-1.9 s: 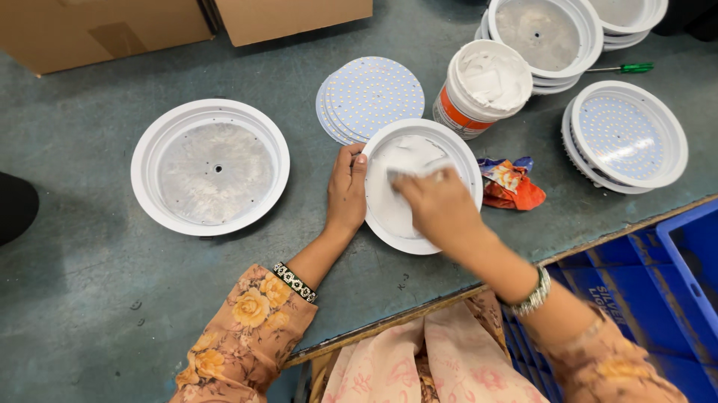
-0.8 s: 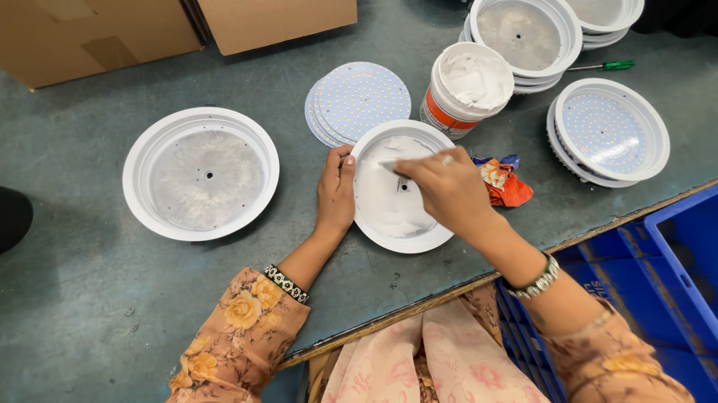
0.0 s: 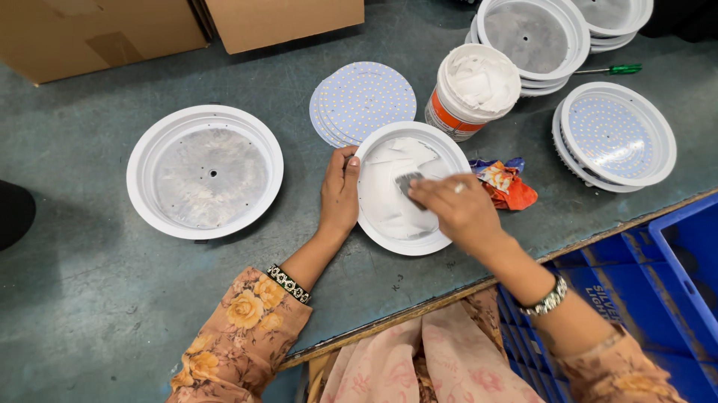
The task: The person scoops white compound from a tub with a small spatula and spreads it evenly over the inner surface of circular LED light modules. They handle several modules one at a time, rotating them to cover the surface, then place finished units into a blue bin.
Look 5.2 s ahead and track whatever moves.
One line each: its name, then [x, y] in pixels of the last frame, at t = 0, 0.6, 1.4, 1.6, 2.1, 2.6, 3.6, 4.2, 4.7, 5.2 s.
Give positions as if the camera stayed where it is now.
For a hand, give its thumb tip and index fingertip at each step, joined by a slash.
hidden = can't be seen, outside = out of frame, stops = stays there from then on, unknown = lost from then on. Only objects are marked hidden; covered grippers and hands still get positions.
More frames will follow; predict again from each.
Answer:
small metal spatula: [411, 186] [397, 200] [458, 191] [475, 193] [485, 219] [479, 224] [493, 69] [507, 43] [504, 85] [543, 81]
round LED board with metal back: [371, 101] [371, 101] [371, 101] [371, 101] [386, 100] [369, 110] [325, 167] [331, 172] [335, 174] [359, 185]
left hand: [353, 158]/[357, 154] [354, 158]/[358, 154] [356, 158]/[361, 155] [364, 163]/[369, 159] [390, 126]/[368, 88] [411, 140]/[394, 91] [269, 162]/[285, 148] [275, 165]/[292, 153] [281, 167]/[297, 155] [302, 173]/[330, 163]
right hand: [434, 199]/[409, 190] [429, 204]/[403, 195] [482, 207]/[467, 191] [488, 204]/[491, 192] [489, 229]/[490, 220] [481, 232]/[483, 220] [505, 73]/[498, 64] [512, 53]/[511, 39] [506, 93]/[499, 82] [541, 78]/[538, 70]

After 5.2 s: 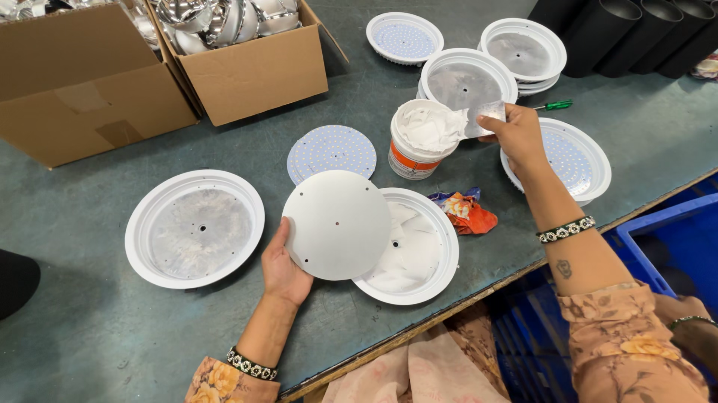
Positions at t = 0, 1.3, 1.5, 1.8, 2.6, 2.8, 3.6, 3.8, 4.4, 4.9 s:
small metal spatula: [480, 119] [334, 238] [331, 233] [332, 237] [343, 225] [336, 226] [338, 249] [346, 266] [334, 249] [349, 257]
round LED board with metal back: [337, 225] [326, 221] [326, 221] [325, 222] [325, 221] [324, 221] [320, 221] stops
right hand: [478, 117]/[474, 111] [360, 253]/[343, 246] [361, 248]/[341, 242] [362, 250]/[343, 246] [378, 233]/[352, 229] [367, 234]/[343, 230] [371, 259]/[346, 255] [381, 275]/[355, 270] [367, 254]/[342, 251] [384, 262]/[358, 258]

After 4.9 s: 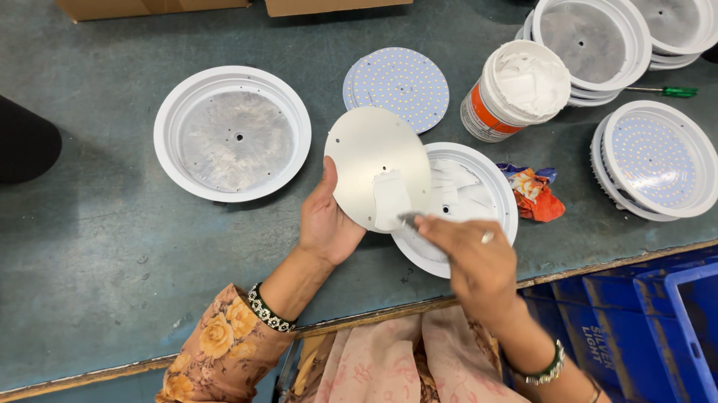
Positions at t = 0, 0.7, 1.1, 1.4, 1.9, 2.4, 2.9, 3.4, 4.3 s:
small metal spatula: [412, 221] [419, 214] [420, 235] [430, 181] [409, 200] [417, 186] [413, 217] [415, 212] [400, 229]
round LED board with metal back: [378, 169] [388, 175] [382, 172] [387, 174] [382, 174] [380, 170] [377, 168] [371, 165] [365, 163]
left hand: [327, 159]/[372, 147] [336, 162]/[382, 153] [329, 158]/[374, 146] [333, 157]/[378, 147] [325, 155]/[370, 144] [326, 154]/[372, 143] [321, 154]/[369, 141] [315, 154]/[362, 137] [310, 153]/[357, 132]
right hand: [451, 237]/[424, 225] [452, 239]/[428, 225] [460, 253]/[436, 243] [467, 197]/[442, 185] [433, 228]/[411, 212] [452, 198]/[433, 188] [454, 228]/[427, 220] [451, 229]/[424, 220] [440, 247]/[413, 238]

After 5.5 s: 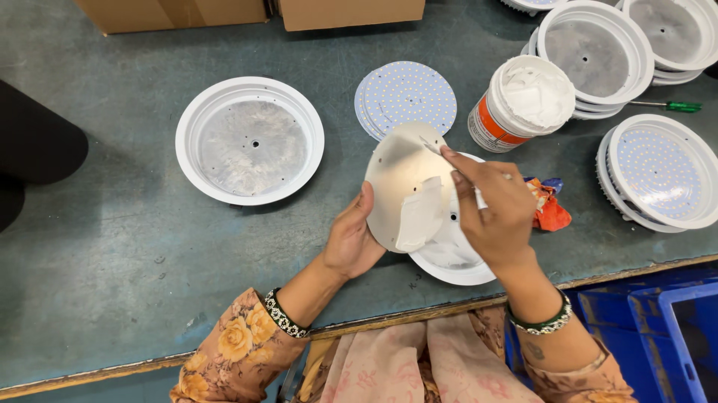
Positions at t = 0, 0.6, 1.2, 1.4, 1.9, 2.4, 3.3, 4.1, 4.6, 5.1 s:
small metal spatula: [434, 149] [454, 186] [435, 175] [470, 150] [441, 147] [411, 163] [403, 161] [364, 161] [350, 178] [354, 218]
round LED board with metal back: [409, 188] [400, 177] [402, 181] [406, 185] [401, 181] [393, 176] [380, 171] [376, 168] [368, 168] [370, 168]
left hand: [365, 181]/[407, 171] [350, 171]/[398, 160] [364, 188]/[398, 168] [372, 193]/[403, 164] [384, 199]/[402, 152] [375, 189]/[391, 147] [350, 173]/[381, 143] [337, 167]/[381, 147] [306, 165]/[369, 135] [303, 155]/[367, 136]
right hand: [457, 174]/[447, 153] [482, 205]/[468, 187] [451, 186]/[446, 168] [467, 151]/[468, 133] [436, 148]/[437, 130] [405, 170]/[403, 147] [410, 171]/[403, 153] [384, 183]/[369, 162] [373, 205]/[357, 187] [392, 239]/[368, 229]

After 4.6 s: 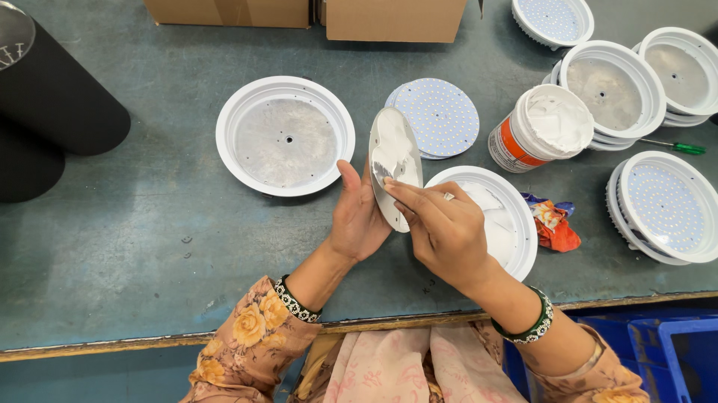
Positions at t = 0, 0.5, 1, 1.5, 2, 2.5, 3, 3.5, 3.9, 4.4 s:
small metal spatula: [384, 177] [384, 215] [390, 161] [406, 173] [422, 169] [406, 193] [390, 203] [408, 218] [411, 200] [451, 237]
left hand: [337, 164]/[397, 140] [334, 154]/[394, 140] [345, 156]/[397, 143] [347, 156]/[402, 147] [351, 159]/[408, 151] [348, 159]/[402, 148] [334, 155]/[399, 143] [338, 153]/[395, 139] [345, 153]/[401, 141] [336, 150]/[387, 136]
right hand: [402, 204]/[391, 185] [418, 238]/[399, 225] [425, 175]/[405, 162] [438, 194]/[424, 178] [446, 185]/[433, 170] [435, 205]/[420, 192] [421, 218]/[406, 215] [437, 239]/[421, 235] [447, 215]/[431, 205] [493, 246]/[470, 239]

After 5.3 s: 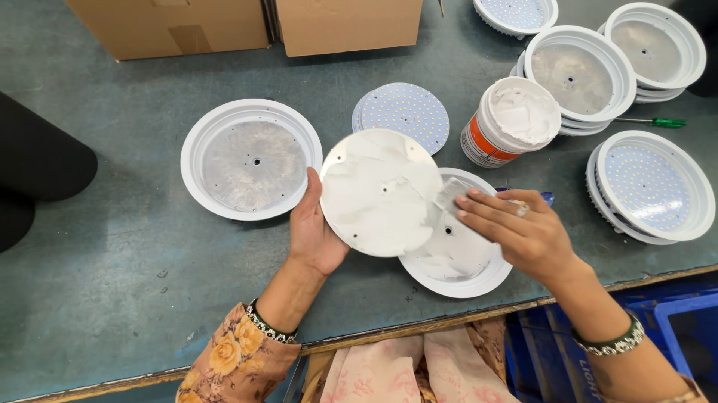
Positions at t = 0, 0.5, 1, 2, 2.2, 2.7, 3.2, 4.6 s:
small metal spatula: [452, 196] [422, 180] [432, 171] [427, 180] [405, 159] [416, 219] [425, 235] [536, 230]
left hand: [306, 169]/[357, 159] [321, 176]/[371, 168] [327, 177]/[373, 170] [310, 172]/[354, 157] [312, 173]/[358, 159] [308, 173]/[353, 155] [310, 175]/[353, 158] [334, 167]/[367, 155]
right hand: [495, 214]/[463, 207] [457, 200]/[430, 192] [469, 182]/[444, 176] [460, 197]/[441, 183] [438, 172]/[421, 160] [454, 233]/[432, 221] [460, 248]/[439, 235] [558, 253]/[561, 237]

